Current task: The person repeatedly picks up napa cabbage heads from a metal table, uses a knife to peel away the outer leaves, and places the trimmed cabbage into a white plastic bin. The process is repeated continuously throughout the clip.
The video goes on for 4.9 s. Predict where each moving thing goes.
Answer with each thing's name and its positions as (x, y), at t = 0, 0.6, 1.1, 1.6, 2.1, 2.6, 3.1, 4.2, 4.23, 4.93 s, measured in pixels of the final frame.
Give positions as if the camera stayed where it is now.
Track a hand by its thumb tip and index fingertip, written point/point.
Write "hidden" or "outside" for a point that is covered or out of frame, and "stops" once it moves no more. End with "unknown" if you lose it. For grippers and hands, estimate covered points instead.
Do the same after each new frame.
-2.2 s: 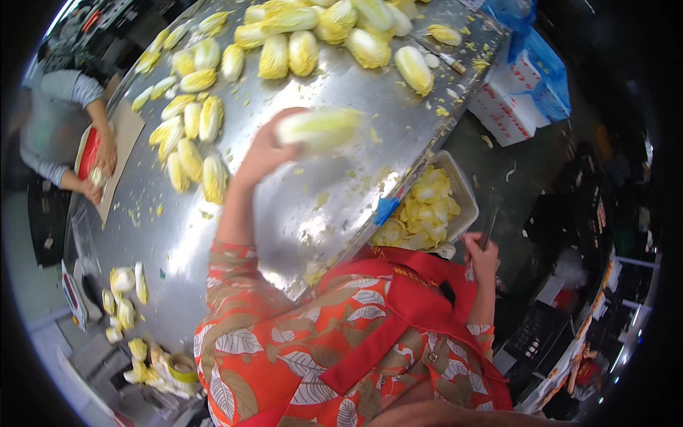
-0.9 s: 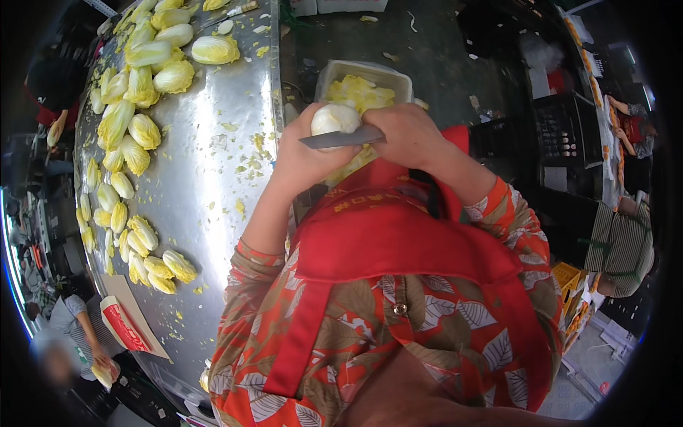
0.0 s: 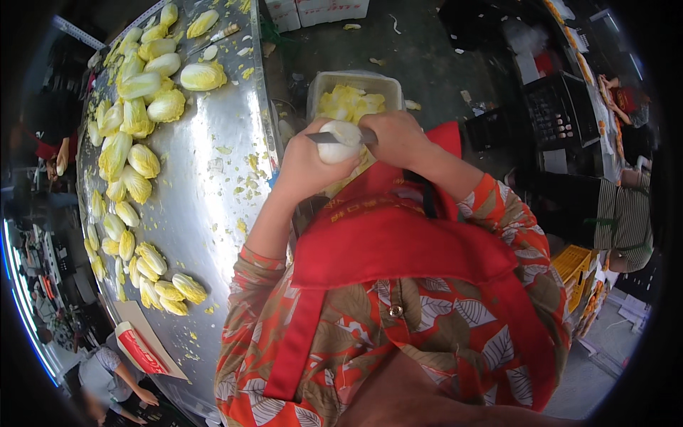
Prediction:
small napa cabbage: (338, 141) (335, 120) (347, 120) (344, 121) (322, 112) (330, 120) (344, 131) (337, 99) (335, 99) (345, 106)
kitchen knife: (341, 138) (359, 118) (366, 101) (375, 81) (375, 91) (376, 72) (371, 82) (410, 65) (411, 63) (384, 69)
left hand: (357, 161)/(343, 130) (348, 130)/(325, 110) (366, 137)/(345, 105) (363, 134)/(339, 100) (331, 113)/(310, 90) (321, 99)/(321, 82) (322, 97)/(326, 86) (336, 100)/(320, 74) (339, 101)/(321, 74) (345, 104)/(340, 81)
right hand: (367, 138)/(368, 136) (377, 132)/(376, 127) (371, 114)/(376, 120) (362, 108)/(355, 111) (380, 134)/(361, 122) (361, 106)/(358, 86) (362, 115)/(350, 105) (385, 91)/(384, 76) (380, 92)/(378, 76) (371, 104)/(362, 82)

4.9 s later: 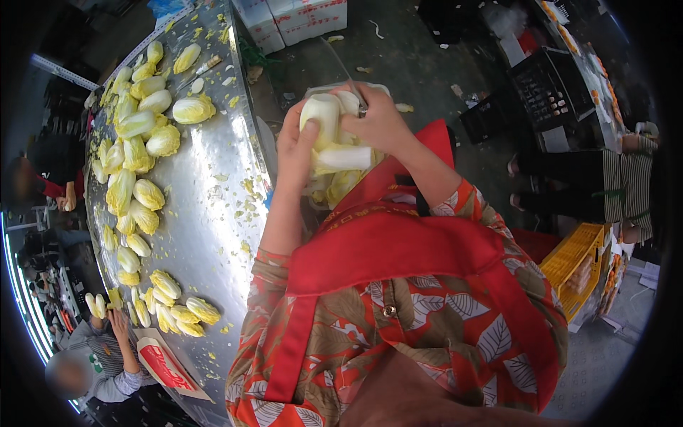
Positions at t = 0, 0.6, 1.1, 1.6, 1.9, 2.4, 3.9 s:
small napa cabbage: (319, 124) (326, 128) (295, 105) (269, 100) (255, 133) (220, 160) (157, 301)
kitchen knife: (351, 81) (328, 99) (338, 95) (347, 93) (351, 95) (319, 109) (397, 115)
left hand: (319, 122)/(313, 101) (337, 136)/(328, 112) (295, 106)/(277, 89) (247, 105)/(251, 83) (235, 118)/(239, 93) (244, 133)/(224, 122) (155, 217)/(156, 219)
right hand: (344, 118)/(333, 98) (345, 124)/(333, 108) (358, 112)/(361, 89) (342, 129)/(343, 109) (340, 126)/(338, 114) (313, 143)/(307, 133) (395, 137)/(391, 132)

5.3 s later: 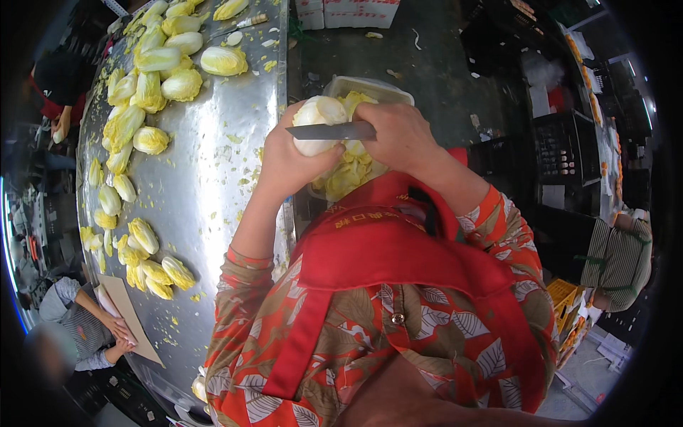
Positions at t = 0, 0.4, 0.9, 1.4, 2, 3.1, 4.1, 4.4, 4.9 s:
large napa cabbage: (319, 125) (328, 133) (332, 138) (340, 131) (344, 134) (324, 120) (352, 116) (348, 132) (350, 139)
kitchen knife: (333, 131) (337, 137) (336, 142) (343, 133) (354, 118) (456, 89) (414, 89) (400, 89) (415, 89)
left hand: (341, 151)/(323, 111) (345, 163)/(336, 122) (344, 168)/(338, 126) (350, 162)/(344, 118) (355, 157)/(339, 122) (292, 98)/(316, 92) (356, 121)/(336, 89) (344, 116)/(337, 98) (316, 104)/(343, 102)
right hand: (364, 132)/(362, 125) (363, 136)/(367, 130) (363, 138)/(366, 132) (369, 137)/(367, 127) (374, 128)/(378, 125) (423, 118)/(418, 110) (363, 136)/(375, 97) (384, 139)/(390, 100) (387, 136)/(393, 93)

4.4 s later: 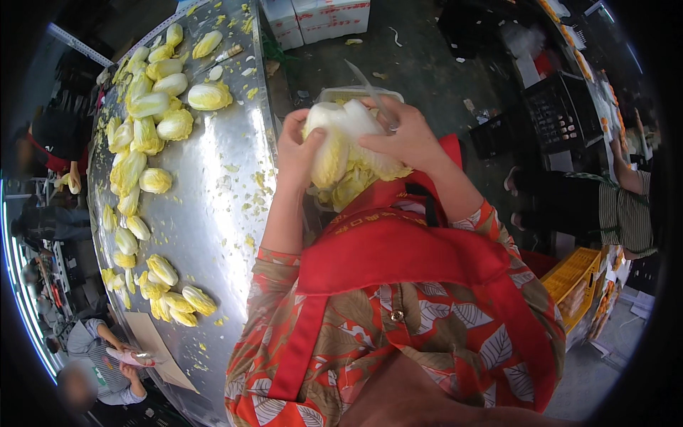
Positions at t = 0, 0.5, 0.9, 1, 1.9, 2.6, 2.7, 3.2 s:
large napa cabbage: (328, 143) (330, 150) (336, 142) (334, 143) (335, 130) (316, 143) (316, 144) (323, 149)
kitchen knife: (368, 92) (382, 89) (375, 96) (378, 91) (356, 97) (371, 94) (378, 91) (392, 92)
left hand: (323, 129)/(315, 113) (294, 123)/(321, 116) (315, 128)/(320, 113) (317, 129)/(319, 112) (345, 132)/(324, 102) (291, 121)/(306, 105) (280, 118)/(308, 106) (310, 136)/(324, 105)
right hand: (362, 143)/(362, 104) (362, 140)/(363, 97) (349, 148)/(358, 110) (349, 147)/(359, 109) (355, 144)/(353, 108) (369, 141)/(359, 111) (373, 139)/(363, 112) (375, 135)/(369, 102)

